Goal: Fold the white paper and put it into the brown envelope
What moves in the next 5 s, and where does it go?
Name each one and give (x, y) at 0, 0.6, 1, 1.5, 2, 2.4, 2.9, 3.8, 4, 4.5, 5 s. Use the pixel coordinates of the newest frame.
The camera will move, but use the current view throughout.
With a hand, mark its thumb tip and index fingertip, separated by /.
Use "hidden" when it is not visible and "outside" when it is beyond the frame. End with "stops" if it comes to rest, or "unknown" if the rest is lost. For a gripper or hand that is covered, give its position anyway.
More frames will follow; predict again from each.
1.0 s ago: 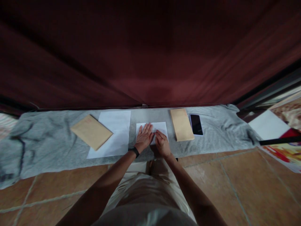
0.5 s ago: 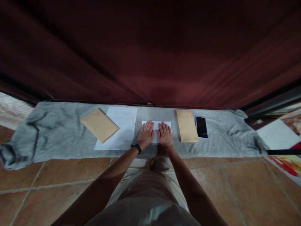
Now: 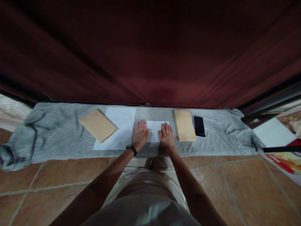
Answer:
left hand: (149, 131)/(147, 123) (155, 133)/(155, 125) (155, 134)/(155, 126) (154, 134)/(155, 126) (155, 133)/(155, 126) (150, 132)/(150, 124) (156, 131)/(155, 123) (149, 137)/(149, 129) (148, 137)/(147, 129) (148, 137)/(148, 129) (154, 133)/(156, 126)
right hand: (160, 132)/(163, 125) (160, 132)/(163, 125) (158, 130)/(159, 123) (156, 129)/(157, 123) (159, 130)/(161, 123) (160, 131)/(162, 124) (161, 131)/(163, 124) (163, 134)/(166, 127) (164, 135)/(167, 128) (154, 142)/(154, 134) (155, 143)/(154, 135)

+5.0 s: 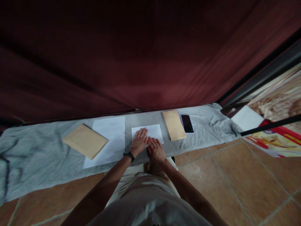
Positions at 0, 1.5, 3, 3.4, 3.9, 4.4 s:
left hand: (146, 138)/(148, 131) (146, 145)/(148, 137) (149, 139)/(147, 131) (145, 137)/(142, 129) stops
right hand: (149, 148)/(147, 140) (152, 144)/(149, 138) (156, 143)/(159, 135) (156, 143)/(159, 135) (149, 141)/(148, 134) (150, 144)/(148, 138)

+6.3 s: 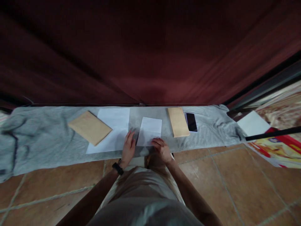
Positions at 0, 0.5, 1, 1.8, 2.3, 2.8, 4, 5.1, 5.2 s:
left hand: (134, 139)/(136, 132) (161, 138)/(163, 132) (156, 131)/(158, 125) (152, 131)/(153, 124) (153, 146)/(155, 138) (151, 148)/(155, 141) (150, 148)/(155, 140) (151, 143)/(154, 136) (153, 139)/(155, 133)
right hand: (155, 147)/(149, 144) (157, 150)/(152, 143) (157, 150)/(152, 142) (158, 150)/(153, 143) (161, 147)/(156, 141) (160, 141)/(156, 135) (152, 130)/(155, 123) (158, 140)/(158, 133) (158, 141)/(158, 133)

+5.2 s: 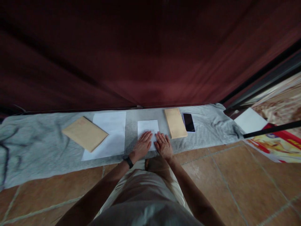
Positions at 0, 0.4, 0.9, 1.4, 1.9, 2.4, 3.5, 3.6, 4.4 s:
left hand: (150, 142)/(153, 135) (153, 135)/(154, 128) (148, 132)/(146, 124) (157, 133)/(158, 127) (156, 131)/(158, 124) (157, 130)/(158, 123) (154, 137)/(156, 130) (154, 138)/(156, 131) (145, 143)/(144, 134)

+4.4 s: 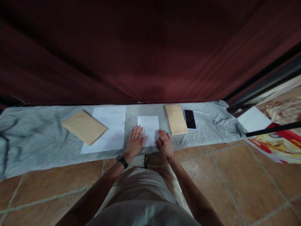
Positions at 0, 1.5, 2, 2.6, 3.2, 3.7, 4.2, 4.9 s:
left hand: (145, 138)/(143, 129) (144, 147)/(142, 136) (146, 150)/(148, 141) (141, 147)/(146, 143) (139, 136)/(139, 133) (139, 132)/(139, 129) (139, 132)/(137, 126) (138, 132)/(137, 126)
right hand: (159, 139)/(157, 132) (160, 143)/(161, 134) (159, 147)/(157, 139) (160, 148)/(157, 140) (161, 135)/(158, 135) (159, 132)/(158, 129) (159, 132)/(159, 127) (143, 130)/(144, 122)

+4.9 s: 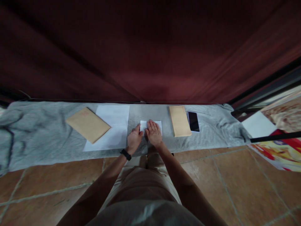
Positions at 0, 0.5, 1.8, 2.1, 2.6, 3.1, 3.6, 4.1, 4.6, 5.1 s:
left hand: (141, 132)/(140, 125) (142, 132)/(142, 126) (147, 132)/(144, 124) (146, 133)/(144, 124) (147, 133)/(144, 124) (148, 132)/(146, 124) (163, 139)/(159, 129) (150, 142)/(144, 132) (165, 135)/(162, 126) (158, 133)/(153, 124)
right hand: (146, 130)/(148, 123) (155, 131)/(157, 123) (156, 131)/(157, 124) (149, 135)/(148, 128) (153, 131)/(154, 124) (160, 137)/(158, 130) stops

